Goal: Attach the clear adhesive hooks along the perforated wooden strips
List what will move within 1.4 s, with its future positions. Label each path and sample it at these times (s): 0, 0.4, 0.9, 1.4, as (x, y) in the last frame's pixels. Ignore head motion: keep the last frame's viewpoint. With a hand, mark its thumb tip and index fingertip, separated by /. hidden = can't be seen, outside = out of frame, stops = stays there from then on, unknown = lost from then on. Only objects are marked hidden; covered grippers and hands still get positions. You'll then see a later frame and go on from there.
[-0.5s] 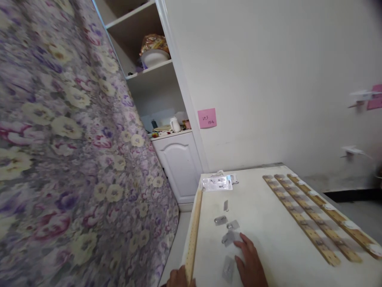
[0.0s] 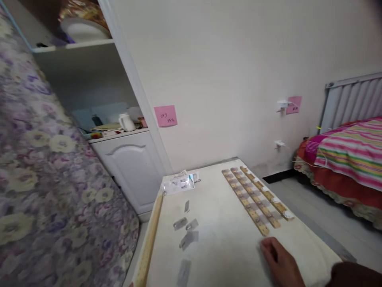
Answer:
right hand: (261, 245)/(261, 248) (267, 232)/(271, 230) (263, 228)/(266, 227) (250, 228)/(253, 226)

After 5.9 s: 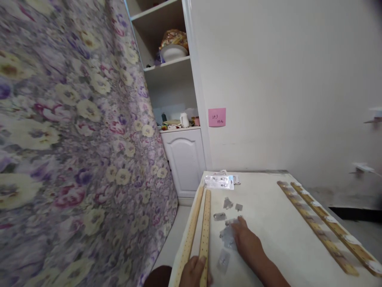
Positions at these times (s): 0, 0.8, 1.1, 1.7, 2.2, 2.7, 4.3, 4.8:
perforated wooden strip: (190, 231) (190, 231) (191, 228) (193, 226) (199, 201) stops
perforated wooden strip: (205, 233) (202, 229) (200, 228) (199, 226) (204, 204) stops
perforated wooden strip: (310, 221) (310, 221) (310, 221) (310, 221) (310, 221) (310, 221) (313, 213) (308, 212)
left hand: (205, 250)/(206, 267) (198, 263)/(196, 252) (196, 259)/(197, 254) (193, 260)/(190, 246) (220, 270)/(212, 249) (242, 261)/(234, 241) unknown
right hand: (238, 236)/(232, 226) (249, 258)/(244, 255) (249, 259)/(245, 255) (250, 259)/(245, 256) (251, 259)/(245, 255) (255, 253)/(249, 248) (344, 258)/(353, 259) (332, 250)/(340, 256)

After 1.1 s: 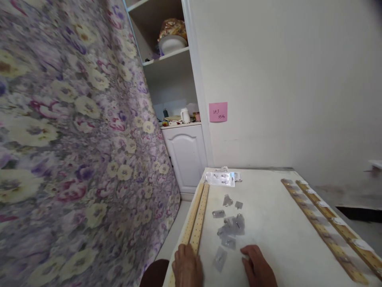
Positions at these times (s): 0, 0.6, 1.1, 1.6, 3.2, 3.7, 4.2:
perforated wooden strip: (189, 225) (191, 223) (198, 198) stops
perforated wooden strip: (198, 225) (197, 223) (202, 201) stops
perforated wooden strip: (315, 223) (315, 223) (315, 223) (315, 223) (317, 215) (312, 213) (306, 208)
left hand: (192, 256)/(193, 251) (189, 257)/(187, 243) (215, 268)/(208, 247) (238, 261)/(232, 239) unknown
right hand: (246, 259)/(242, 254) (247, 259)/(242, 255) (248, 259)/(242, 255) (252, 254)/(246, 248) (350, 264)/(361, 266) (337, 255)/(345, 261) (319, 245)/(326, 252)

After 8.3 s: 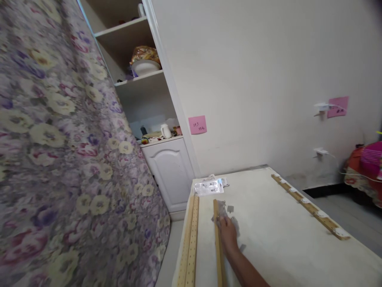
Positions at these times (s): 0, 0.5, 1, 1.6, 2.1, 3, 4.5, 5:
perforated wooden strip: hidden hidden hidden (204, 239) (201, 239) (197, 219) stops
wooden strip with white hooks: (305, 203) (305, 203) (305, 203) (305, 203) (305, 203) (305, 203) (305, 203) (305, 194)

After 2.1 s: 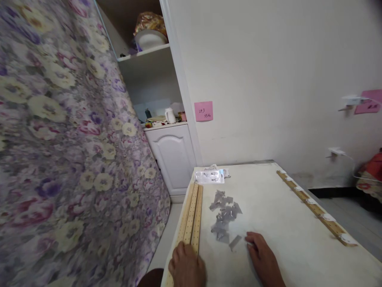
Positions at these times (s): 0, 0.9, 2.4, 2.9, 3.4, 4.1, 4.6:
perforated wooden strip: (197, 223) (195, 205) stops
wooden strip with white hooks: (310, 203) (310, 203) (310, 203) (311, 195) (313, 194) (304, 186) (295, 187)
left hand: (193, 257)/(192, 250) (219, 243)/(213, 225) (227, 235)/(224, 228) unknown
right hand: (250, 244)/(246, 240) (245, 241)/(239, 229) (339, 250)/(338, 255) (342, 235)/(354, 228) (342, 229)/(344, 225) (318, 218)/(323, 213) (310, 223)/(316, 213)

